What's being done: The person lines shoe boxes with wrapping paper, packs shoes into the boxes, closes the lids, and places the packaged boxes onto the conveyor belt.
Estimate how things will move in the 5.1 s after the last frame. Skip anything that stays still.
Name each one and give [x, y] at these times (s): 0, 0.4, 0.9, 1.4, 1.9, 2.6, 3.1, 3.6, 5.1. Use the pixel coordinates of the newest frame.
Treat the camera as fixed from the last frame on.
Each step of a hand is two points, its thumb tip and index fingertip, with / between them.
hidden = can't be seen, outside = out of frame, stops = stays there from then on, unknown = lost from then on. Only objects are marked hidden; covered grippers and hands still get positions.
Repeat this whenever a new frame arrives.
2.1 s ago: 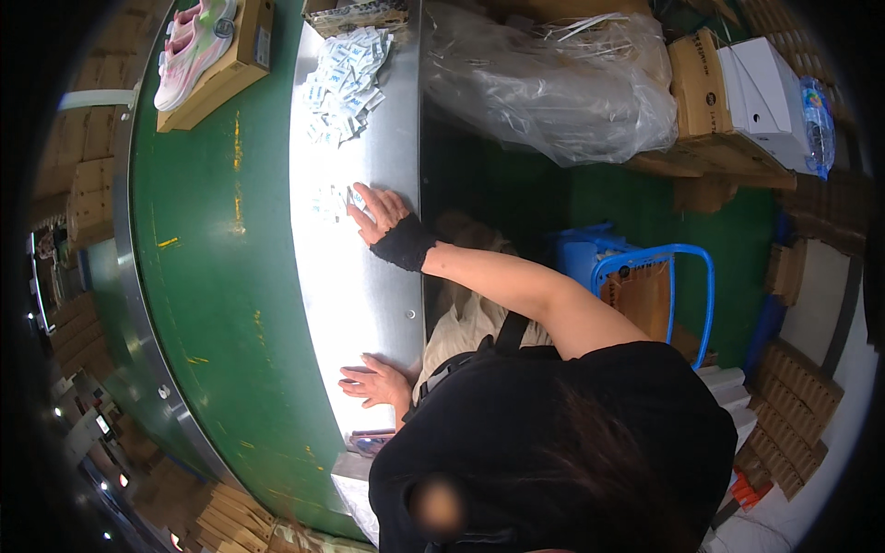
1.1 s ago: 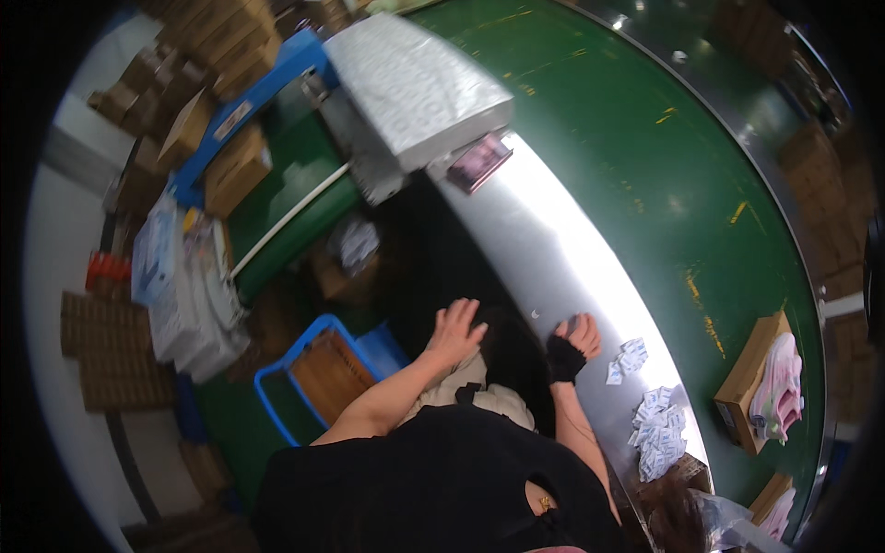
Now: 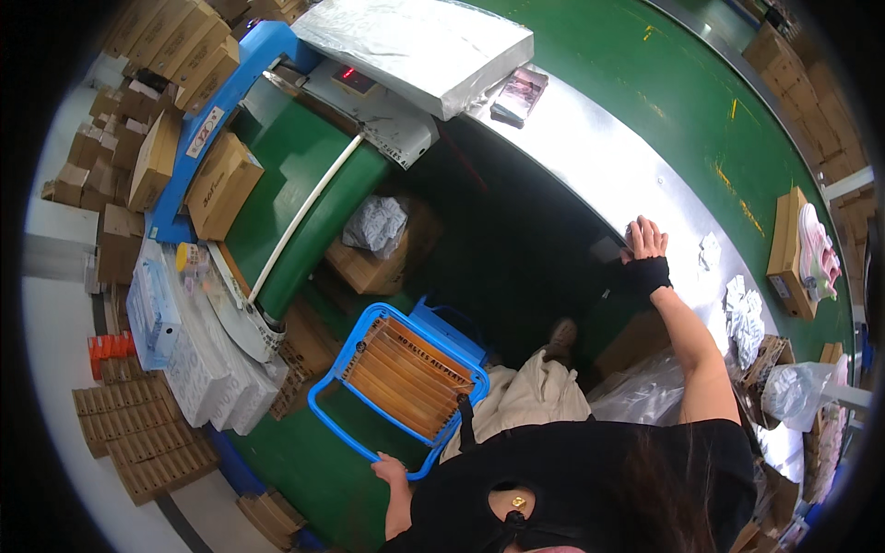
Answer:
brown 361° kids shoe box: [791, 256] [791, 256] [791, 256] [791, 256] [791, 256] [791, 256] [791, 256] [791, 256] [768, 217]
small white desiccant packet: hidden [603, 292] [603, 292] [603, 292] [603, 292] [545, 296] hidden hidden [609, 165]
blue chair with wooden seat: [404, 376] [384, 379] stops
left hand: [379, 450]/[382, 461] [347, 444]/[345, 455] [382, 346]/[360, 343] [370, 351]/[349, 348] unknown
right hand: [627, 253]/[634, 222] [629, 251]/[635, 220] [608, 281]/[607, 264] [571, 319]/[571, 310] [603, 306]/[606, 303] [549, 313]/[551, 313] [523, 334]/[525, 334] [603, 300]/[599, 302] [769, 233]/[761, 242]

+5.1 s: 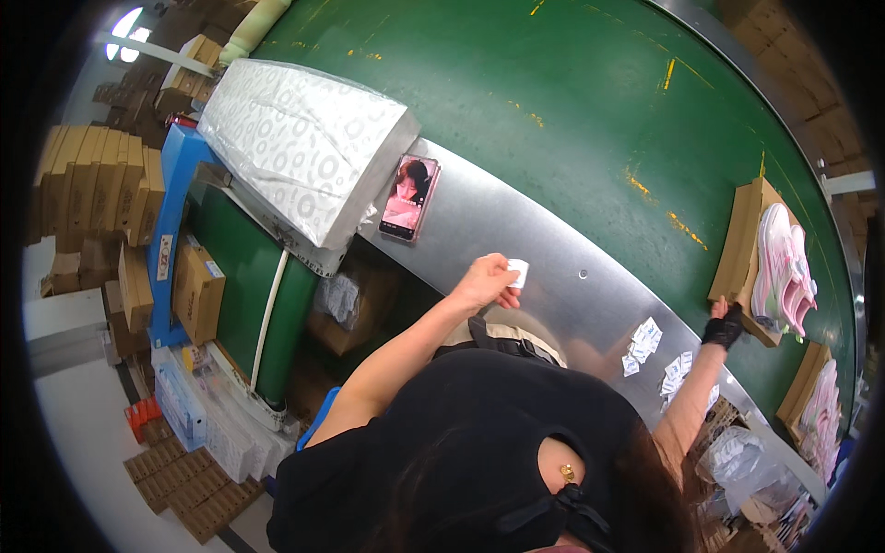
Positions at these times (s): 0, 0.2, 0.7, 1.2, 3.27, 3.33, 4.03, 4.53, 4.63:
brown 361° kids shoe box: [744, 263] [748, 262] [682, 237] [605, 172] stops
pink and white sneaker: [772, 270] [772, 270] [712, 239] [500, 288] stops
pink and white sneaker: [798, 274] [798, 274] [748, 247] [538, 250] stops
patterned wrapping paper sheet: hidden hidden hidden hidden [305, 151] [305, 151] [305, 144] [354, 96] [477, 98]
small white desiccant packet: [517, 272] [501, 269] [507, 265] [496, 256] [506, 171] stops
left hand: [519, 274]/[515, 276] [500, 268]/[499, 270] [511, 267]/[507, 267] [505, 259]/[501, 258] [531, 191]/[528, 168] [486, 171]/[482, 153] [306, 155]/[304, 159] [289, 33]/[278, 7] [459, 19]/outside
right hand: [739, 291]/[727, 299] [746, 290]/[732, 297] [670, 261]/[657, 260] [654, 244]/[681, 219] [638, 306]/[635, 303] [633, 306]/[630, 304] [631, 306]/[629, 302] [575, 249]/[595, 205] [553, 227]/[574, 168]

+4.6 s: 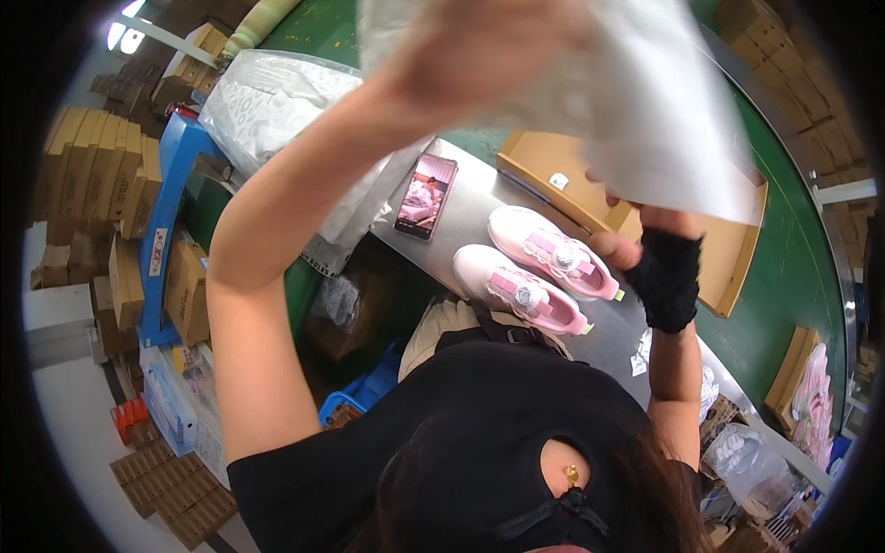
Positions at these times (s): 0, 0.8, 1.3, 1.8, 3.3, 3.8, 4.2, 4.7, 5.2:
brown 361° kids shoe box: [622, 200] [622, 200] [622, 200] [622, 200] [622, 200] [622, 200] [622, 200] [622, 200] [664, 120]
pink and white sneaker: [553, 252] [553, 252] [553, 252] [553, 252] [553, 252] [566, 236] [573, 196] [577, 108] [642, 162]
patterned wrapping paper sheet: [608, 97] [628, 129] [628, 138] [644, 164] [633, 136] [633, 108] stops
left hand: [538, 21]/outside [538, 83]/[544, 80] [516, 135]/[507, 117] [509, 118]/[464, 87] [600, 165]/[605, 136] [564, 232]/[580, 175] [537, 213]/[558, 158] [577, 101]/[579, 108] [558, 112]/[562, 121]
right hand: [608, 224]/[627, 172] [805, 289]/[798, 286] [775, 313]/[770, 306] [590, 332]/[600, 316] [638, 245]/[654, 230] [594, 283]/[602, 269] [641, 174]/[661, 138] [607, 262]/[612, 252] [649, 237]/[668, 220]

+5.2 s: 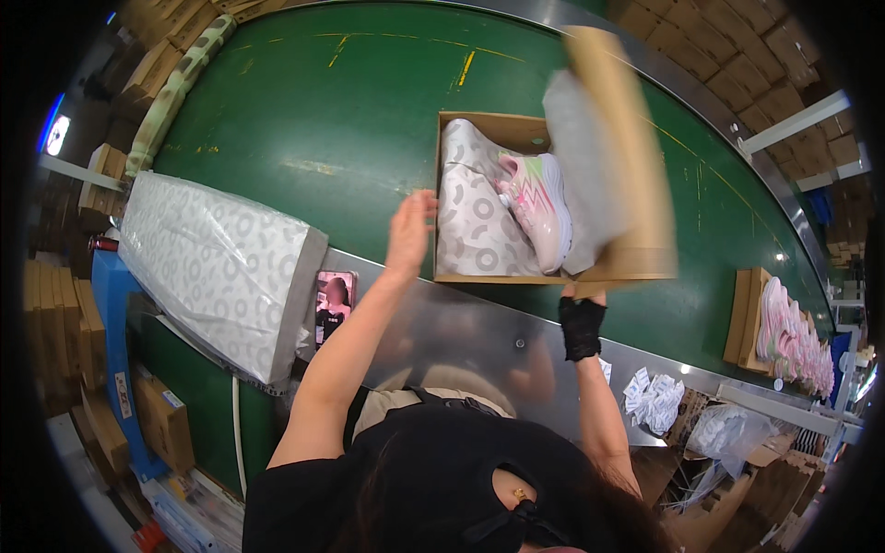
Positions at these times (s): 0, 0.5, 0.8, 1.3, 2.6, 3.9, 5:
brown 361° kids shoe box: [539, 194] [499, 205] [505, 192] [429, 192] [194, 434] [197, 430] [178, 430]
left hand: [430, 197]/[440, 197] [436, 231]/[431, 234] [434, 204]/[439, 214] [296, 231]/[346, 217] [174, 396]/[182, 388] [201, 455]/[220, 451] [139, 455]/[144, 447]
right hand: [564, 283]/[580, 260] [553, 288]/[538, 257] [568, 269]/[552, 227] [583, 235]/[608, 200] [532, 308]/[540, 297] [533, 299]/[545, 285] [430, 319]/[438, 298]

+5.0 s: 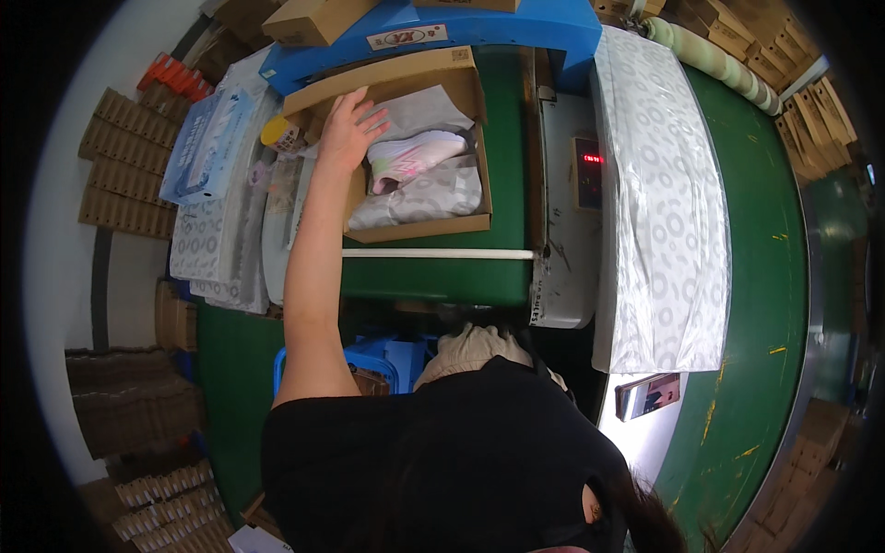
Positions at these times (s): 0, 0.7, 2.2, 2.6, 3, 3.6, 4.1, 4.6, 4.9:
brown 361° kids shoe box: [408, 152] [418, 163] [682, 242] [692, 246] stops
pink and white sneaker: [415, 159] [423, 156] hidden [704, 280] [692, 259] [747, 301] [735, 311] [740, 320] [745, 274]
patterned wrapping paper sheet: [422, 187] [441, 185] [676, 271] [737, 227] [710, 295] [693, 319] stops
left hand: [358, 88]/[360, 91] [297, 144]/[289, 156] [654, 183]/[635, 196] [657, 241]/[675, 233] [667, 219]/[686, 217] [722, 246]/[718, 236] [729, 273]/[728, 270] [716, 304]/[723, 285] [717, 301]/[722, 291]
right hand: [654, 462]/[669, 462] [674, 453]/[693, 454] [707, 363]/[708, 373] [760, 285]/[782, 270] [735, 319]/[740, 318] [721, 288]/[732, 297] [719, 314]/[713, 306] [700, 314]/[701, 310] [696, 318]/[696, 311]

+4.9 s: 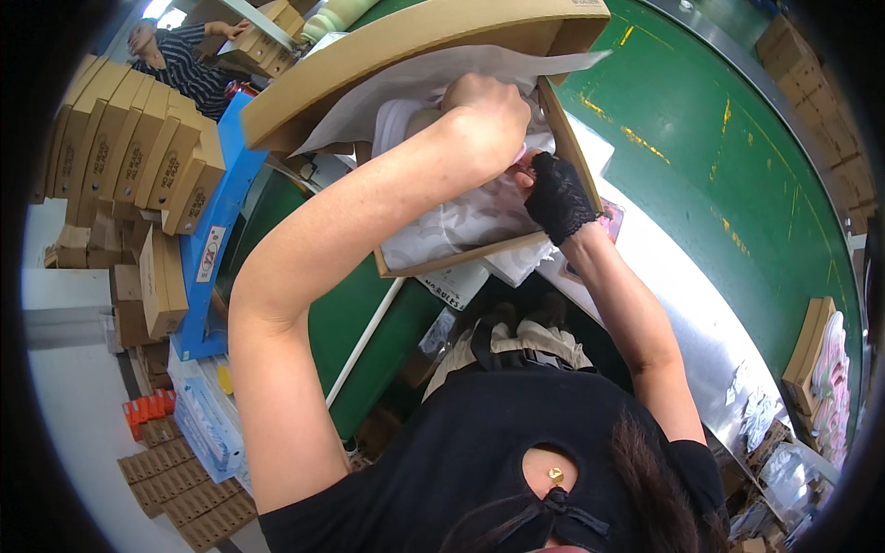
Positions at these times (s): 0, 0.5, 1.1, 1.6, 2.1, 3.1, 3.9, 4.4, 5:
brown 361° kids shoe box: [454, 149] [454, 149] [454, 149] [453, 132] [457, 137] [461, 133] [476, 179] [471, 176] [386, 197]
pink and white sneaker: [429, 127] [478, 119] [452, 146] [436, 151] [447, 146] hidden hidden hidden hidden
patterned wrapping paper sheet: [456, 214] [456, 214] [456, 214] [454, 175] [465, 180] [483, 175] hidden hidden hidden
left hand: [495, 147]/[490, 134] [431, 152]/[453, 132] [297, 208]/[300, 207] [420, 161]/[428, 163] [410, 160]/[417, 168] [425, 211]/[423, 185] [369, 214]/[386, 208] [362, 244]/[373, 232] [285, 311]/[311, 273]
right hand: [523, 169]/[518, 164] [568, 166]/[557, 163] [654, 16]/outside [444, 86]/[453, 35] [539, 60]/[530, 41] [639, 41]/[653, 7] [588, 198]/[577, 199] [576, 199]/[575, 197] [493, 254]/[505, 216]

